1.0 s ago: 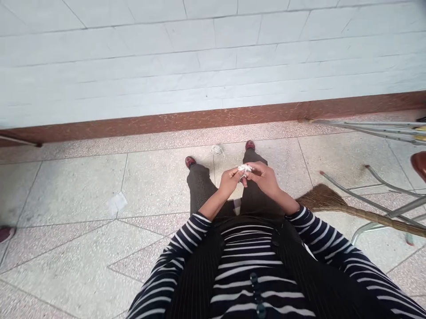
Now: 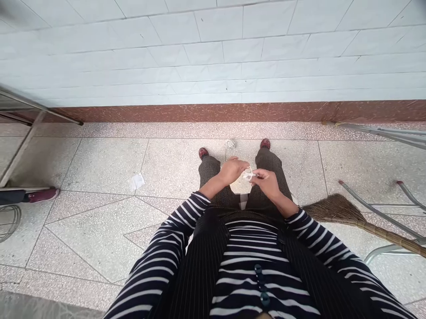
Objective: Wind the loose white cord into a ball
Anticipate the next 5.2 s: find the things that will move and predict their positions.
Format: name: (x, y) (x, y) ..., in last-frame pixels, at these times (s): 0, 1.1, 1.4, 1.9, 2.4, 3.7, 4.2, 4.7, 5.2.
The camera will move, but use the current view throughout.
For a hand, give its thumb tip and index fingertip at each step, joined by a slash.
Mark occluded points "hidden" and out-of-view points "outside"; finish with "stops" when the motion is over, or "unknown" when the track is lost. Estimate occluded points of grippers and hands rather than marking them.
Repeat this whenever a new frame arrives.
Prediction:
white cord ball: (249, 175) (246, 190) (261, 157) (257, 160) (252, 163) (252, 165) (249, 177) (253, 178) (256, 168)
left hand: (246, 167)/(245, 172) (245, 177)/(246, 181) (252, 186)/(250, 191) (252, 185)/(249, 191) (250, 182)/(247, 189) (247, 184)/(244, 190) (247, 168)/(249, 173) (249, 179)/(248, 183) (249, 185)/(248, 189)
right hand: (248, 177)/(249, 177) (248, 187)/(250, 186) (259, 161)/(263, 162) (257, 166)/(259, 164) (253, 167)/(256, 168) (254, 167)/(254, 164) (249, 180)/(252, 176) (252, 179)/(256, 177) (255, 173)/(259, 170)

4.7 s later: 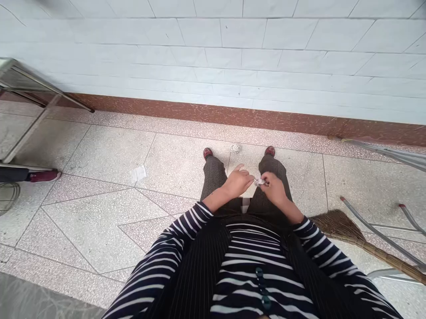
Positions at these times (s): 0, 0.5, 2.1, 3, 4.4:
white cord ball: (259, 182) (262, 173) (361, 167) (257, 177) (258, 179)
left hand: (255, 182)/(253, 186) (254, 189)/(252, 193) (243, 152)/(246, 147) (258, 166)/(258, 171) (257, 170)/(256, 175)

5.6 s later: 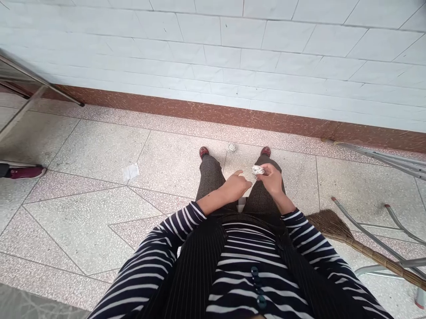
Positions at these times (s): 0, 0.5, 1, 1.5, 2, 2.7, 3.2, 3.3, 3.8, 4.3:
white cord ball: (258, 170) (261, 176) (250, 188) (263, 170) (266, 172) (269, 170) (272, 163) (274, 161) (251, 192) (257, 166)
left hand: (249, 186)/(247, 190) (251, 176)/(253, 180) (247, 182)/(248, 183) (252, 191)/(248, 196) (250, 180)/(251, 185) (246, 166)/(255, 159) (253, 185)/(254, 192) (253, 190)/(253, 196) (246, 173)/(241, 181) (243, 174)/(242, 180)
right hand: (256, 174)/(259, 169) (259, 182)/(263, 173) (254, 189)/(254, 184) (261, 175)/(263, 170) (264, 178)/(266, 170) (266, 177)/(268, 167) (269, 168)/(277, 164) (270, 164)/(278, 161) (249, 195)/(253, 191) (256, 170)/(260, 165)

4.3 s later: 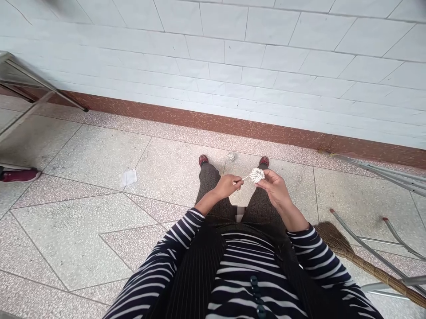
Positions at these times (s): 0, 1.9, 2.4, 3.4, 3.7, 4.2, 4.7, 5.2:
white cord ball: (257, 175) (348, 189) (269, 164) (268, 163) (257, 177) (267, 171) (287, 165) (269, 164)
left hand: (243, 183)/(241, 190) (230, 114)/(237, 112) (270, 172)/(272, 169) (250, 185)/(251, 191) (247, 190)/(248, 195) (250, 219)/(250, 226) (227, 171)/(230, 171) (259, 187)/(259, 193)

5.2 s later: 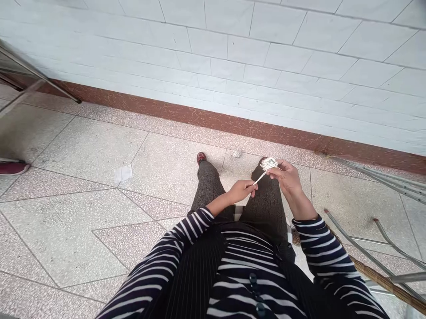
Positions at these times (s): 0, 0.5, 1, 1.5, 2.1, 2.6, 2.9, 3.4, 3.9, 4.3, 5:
white cord ball: (269, 164) (311, 150) (342, 164) (266, 162) (261, 170) (255, 192) (273, 164) (254, 197) (281, 183) (317, 180) (353, 198)
left hand: (258, 187)/(258, 192) (234, 177)/(237, 182) (244, 156)/(249, 148) (247, 185)/(247, 190) (249, 181)/(247, 188) (248, 184)/(249, 187) (251, 189)/(248, 196) (250, 189)/(250, 192) (235, 169)/(237, 170) (242, 139)/(245, 138) (210, 109)/(211, 114)
right hand: (265, 167)/(269, 165) (301, 155)/(309, 149) unknown

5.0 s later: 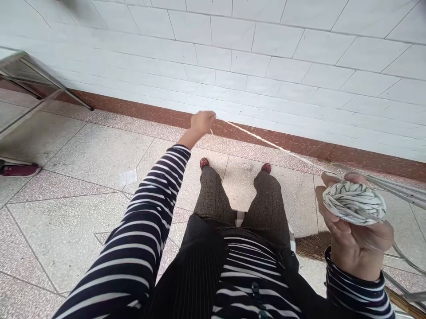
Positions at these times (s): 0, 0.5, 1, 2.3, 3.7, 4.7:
white cord ball: (353, 203) (391, 198) (265, 172) (306, 177) (410, 184) (268, 172)
left hand: (214, 116)/(214, 121) (218, 133)/(217, 135) (261, 176)/(266, 172) (240, 181)/(243, 184) (216, 158)/(216, 160) (248, 160)/(248, 169)
right hand: (361, 211)/(348, 180) (390, 203)/(392, 181) (264, 175)/(266, 164) (305, 181)/(310, 168) (407, 187)/outside (266, 178)/(269, 170)

